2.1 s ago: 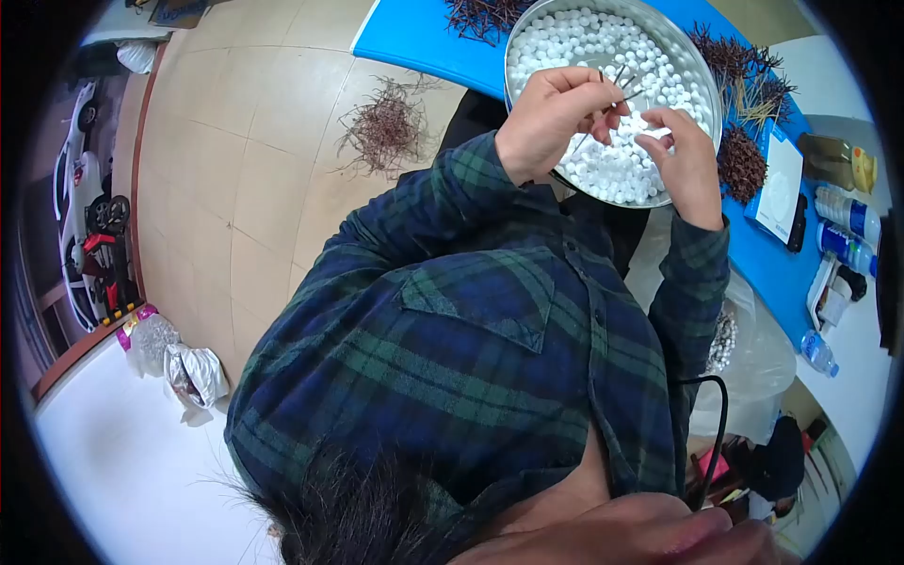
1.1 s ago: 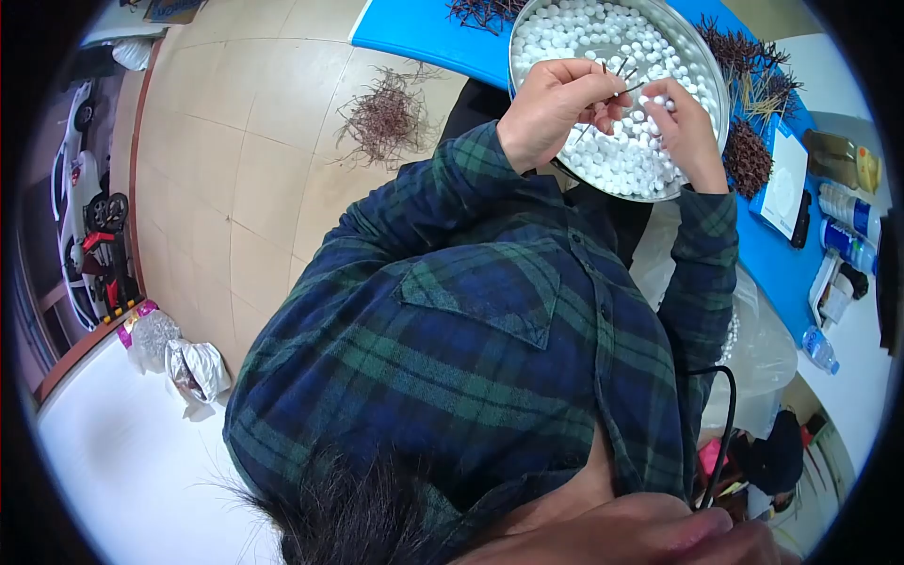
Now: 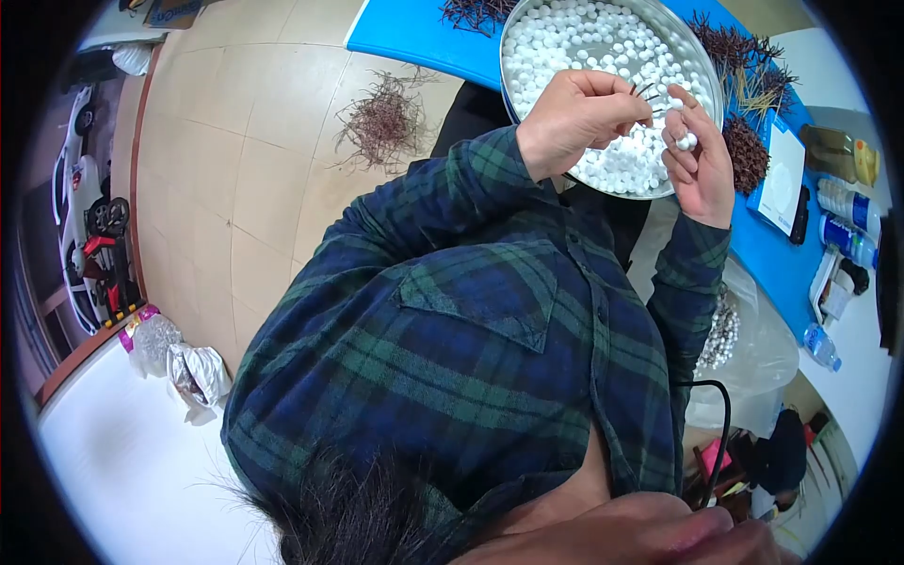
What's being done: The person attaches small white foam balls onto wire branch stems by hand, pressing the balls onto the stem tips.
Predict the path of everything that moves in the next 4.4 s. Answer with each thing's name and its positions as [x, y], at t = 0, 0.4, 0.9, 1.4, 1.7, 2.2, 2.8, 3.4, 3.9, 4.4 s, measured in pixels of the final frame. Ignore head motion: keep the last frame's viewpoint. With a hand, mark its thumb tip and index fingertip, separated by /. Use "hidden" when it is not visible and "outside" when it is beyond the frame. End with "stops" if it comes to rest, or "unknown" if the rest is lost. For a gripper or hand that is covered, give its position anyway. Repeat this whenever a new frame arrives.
brown wire branch stem: [643, 100] [649, 111] [655, 113] [652, 111] [653, 110] [655, 114] [653, 115] [655, 118] [651, 111] [659, 120]
handful of white foam balls: [684, 133] [695, 147] [681, 150] [666, 148] [684, 147] [678, 147] [675, 148] [679, 150] [690, 145] [697, 145]
left hand: [643, 112]/[648, 117] [651, 124]/[650, 125] [653, 122]/[652, 128] [654, 125]/[654, 130] [651, 127]/[651, 128] [651, 129]/[651, 129] stops
right hand: [692, 115]/[670, 89] [701, 132]/[679, 101] [691, 136]/[670, 105] [682, 127]/[669, 109] [698, 126]/[685, 110] [687, 127]/[679, 110] [681, 128]/[677, 112] [674, 132]/[672, 118] [704, 138]/[686, 111] [704, 151]/[696, 115]

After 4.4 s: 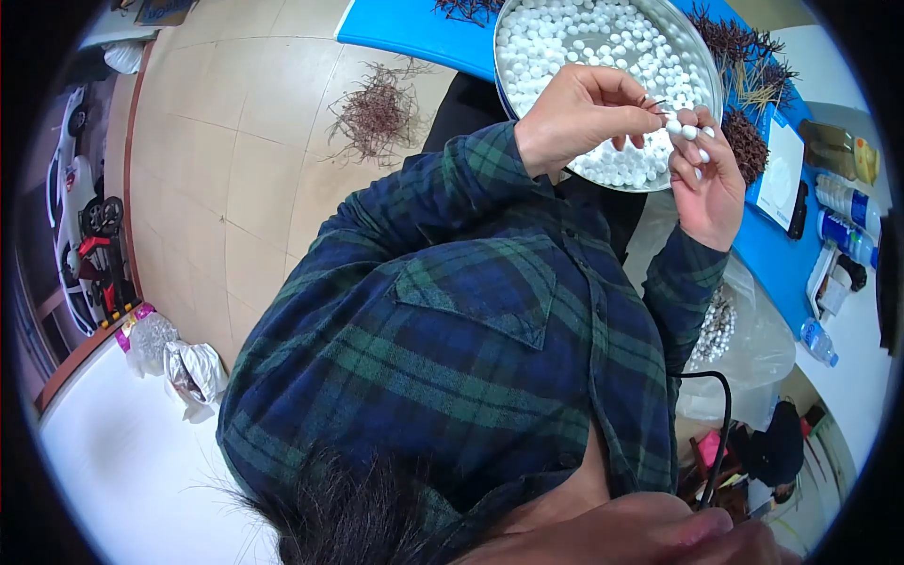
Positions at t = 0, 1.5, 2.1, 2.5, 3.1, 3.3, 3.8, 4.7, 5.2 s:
brown wire branch stem: [658, 112] hidden [655, 110] [648, 106] [656, 120] [656, 120] [656, 124] [655, 132] [654, 124]
handful of white foam balls: [696, 138] [695, 138] [690, 136] [707, 142] [703, 130] [700, 132] [700, 134] [698, 144] [720, 154]
right hand: [704, 144]/[696, 108] [683, 124]/[682, 111] [682, 124]/[675, 111] [712, 123]/[693, 106] [695, 125]/[691, 105] [692, 126]/[688, 109] [686, 130]/[681, 113] [676, 137]/[671, 124] [717, 137]/[709, 111]

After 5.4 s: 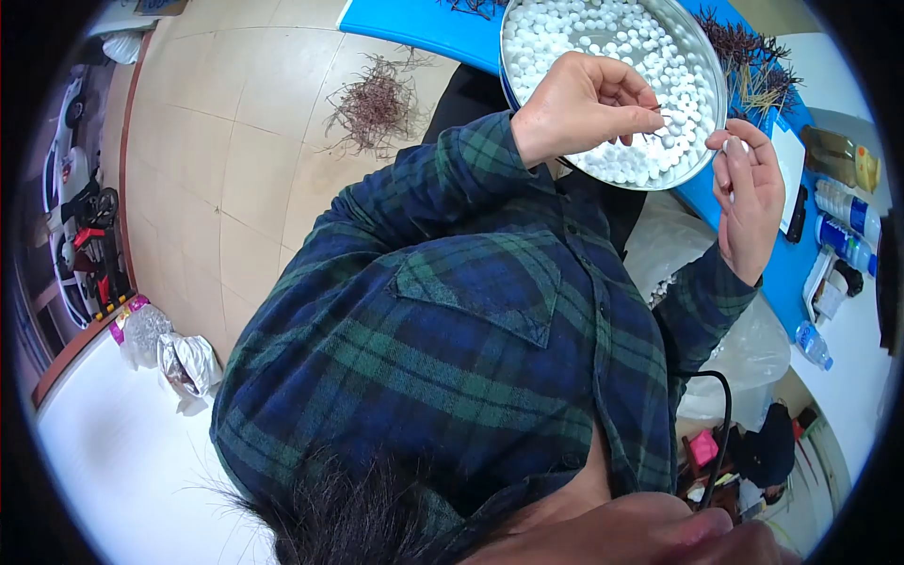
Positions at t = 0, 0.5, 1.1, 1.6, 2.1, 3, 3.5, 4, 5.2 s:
brown wire branch stem: [657, 117] [660, 118] [664, 122] [669, 127] [667, 131] [667, 138] [659, 118] [659, 114] [663, 104]
handful of white foam balls: [733, 153] [728, 146] [704, 120] [689, 120] [685, 124] [682, 129] [719, 154] [709, 150] [683, 134]
left hand: [655, 129]/[652, 114] [655, 124]/[655, 114] [663, 126]/[659, 118] [666, 132]/[663, 124] [666, 135]/[663, 128] [665, 137]/[664, 133] [656, 121]/[655, 114] [656, 125]/[653, 113] [662, 120]/[654, 95]
right hand: [730, 142]/[723, 116] [736, 130]/[725, 104] [711, 122]/[704, 103] [699, 124]/[693, 108] [695, 126]/[689, 110] [692, 132]/[685, 114] [721, 134]/[712, 117] [713, 155]/[712, 132] [681, 143]/[688, 126]

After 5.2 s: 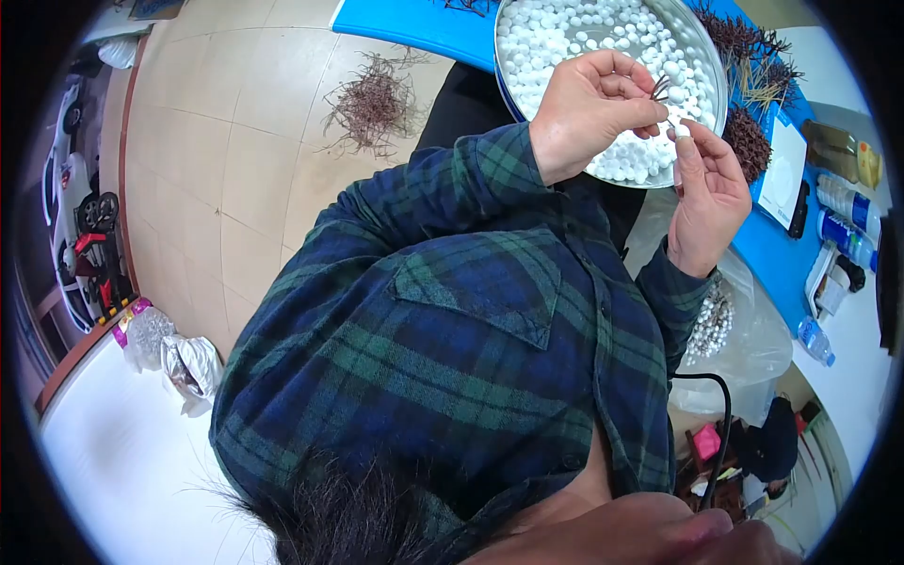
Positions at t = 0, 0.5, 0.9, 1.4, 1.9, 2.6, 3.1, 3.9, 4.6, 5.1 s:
brown wire branch stem: [661, 100] [663, 101] [664, 103] [666, 106] [653, 89] [655, 98] [655, 100] [662, 108] [668, 114] [686, 112]
handful of white foam balls: [682, 131] [683, 131] [682, 130] [680, 117] [662, 101] hidden hidden hidden hidden hidden
small brown stem cap: hidden hidden hidden hidden hidden hidden hidden [787, 227] [786, 214] [747, 169]
left hand: [660, 117]/[652, 91] [662, 119]/[654, 92] [662, 117]/[656, 95] [654, 106]/[658, 105] [649, 102]/[653, 103] [657, 114]/[657, 116] [658, 120]/[657, 122] [664, 127]/[655, 127] [668, 130]/[666, 133] [690, 135]/[674, 135]
right hand: [680, 140]/[687, 123] [681, 139]/[688, 121] [685, 140]/[690, 120] [685, 134]/[683, 114] [678, 131]/[674, 106] [732, 190]/[735, 179] [731, 193]/[736, 190] [785, 218]/[787, 216] [791, 216]/[793, 215] [748, 181]/[760, 175]

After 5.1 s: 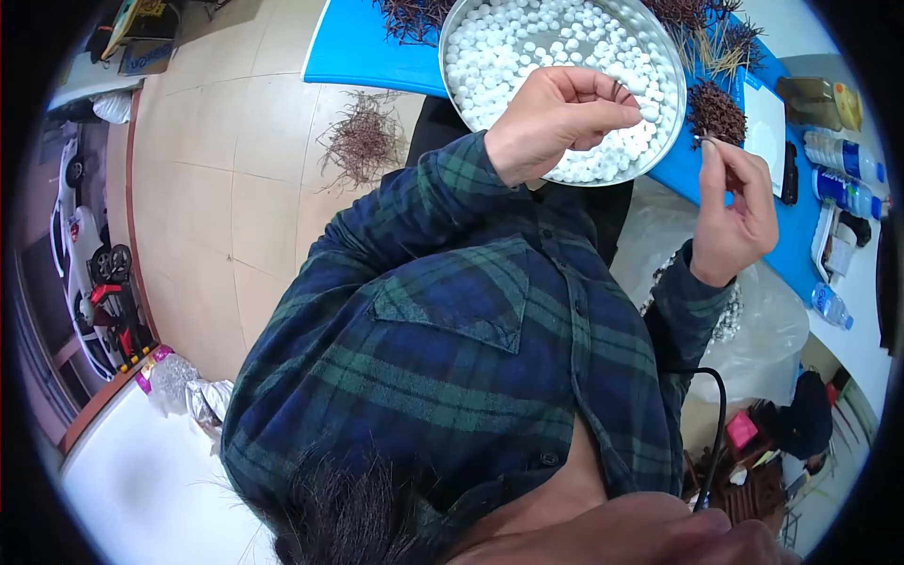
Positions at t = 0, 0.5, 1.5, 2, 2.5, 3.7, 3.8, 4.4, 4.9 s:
brown wire branch stem: [623, 96] [622, 99] [618, 100] [619, 102] [621, 100] [708, 285] [696, 294] hidden hidden
small brown stem cap: [702, 138] [673, 117] [661, 122] [657, 123] [658, 116] hidden hidden hidden hidden
small white foam piece: hidden hidden hidden hidden hidden [672, 192] [673, 191] [649, 181] hidden
left hand: [631, 119]/[615, 123] [629, 120]/[629, 119] [629, 122]/[624, 125] [630, 123]/[624, 125] [629, 122]/[609, 128] [655, 204]/[669, 187] [654, 200]/[668, 185] [645, 227]/[662, 231] unknown
right hand: [707, 151]/[717, 141] [673, 134]/[682, 120] [664, 142]/[668, 125] [659, 141]/[664, 125] [682, 149]/[691, 133] [688, 294]/[684, 292] [672, 300]/[671, 304] [719, 188]/[722, 186] [693, 58]/[701, 64]

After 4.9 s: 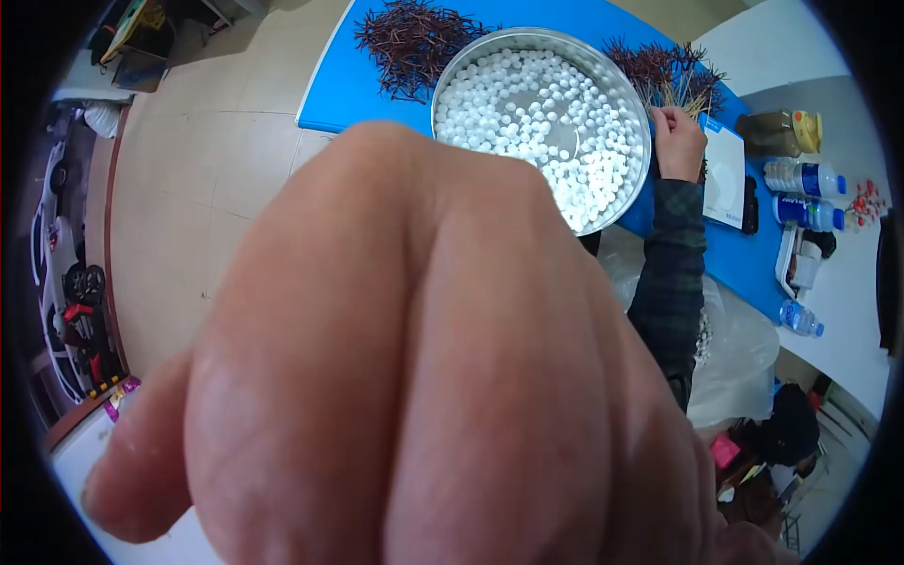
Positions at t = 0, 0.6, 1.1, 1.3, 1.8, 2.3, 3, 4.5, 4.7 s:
brown wire branch stem with tan stalk: hidden [672, 99] [664, 117] [655, 137] [662, 174] [678, 192] [743, 199] [735, 191] [735, 191]
left hand: outside [466, 381]/[436, 424] [631, 130]/[622, 125] [626, 131]/[625, 126] [631, 159]/[631, 151] [637, 176]/[638, 170] [606, 185]/[611, 180] unknown
right hand: [656, 112]/[663, 116] [674, 106]/[680, 104] [676, 149]/[678, 140] [665, 182]/[667, 173] [667, 201]/[672, 185] [680, 195]/[683, 184] [747, 198]/[746, 197] [739, 189]/[743, 187] [737, 191]/[740, 189]

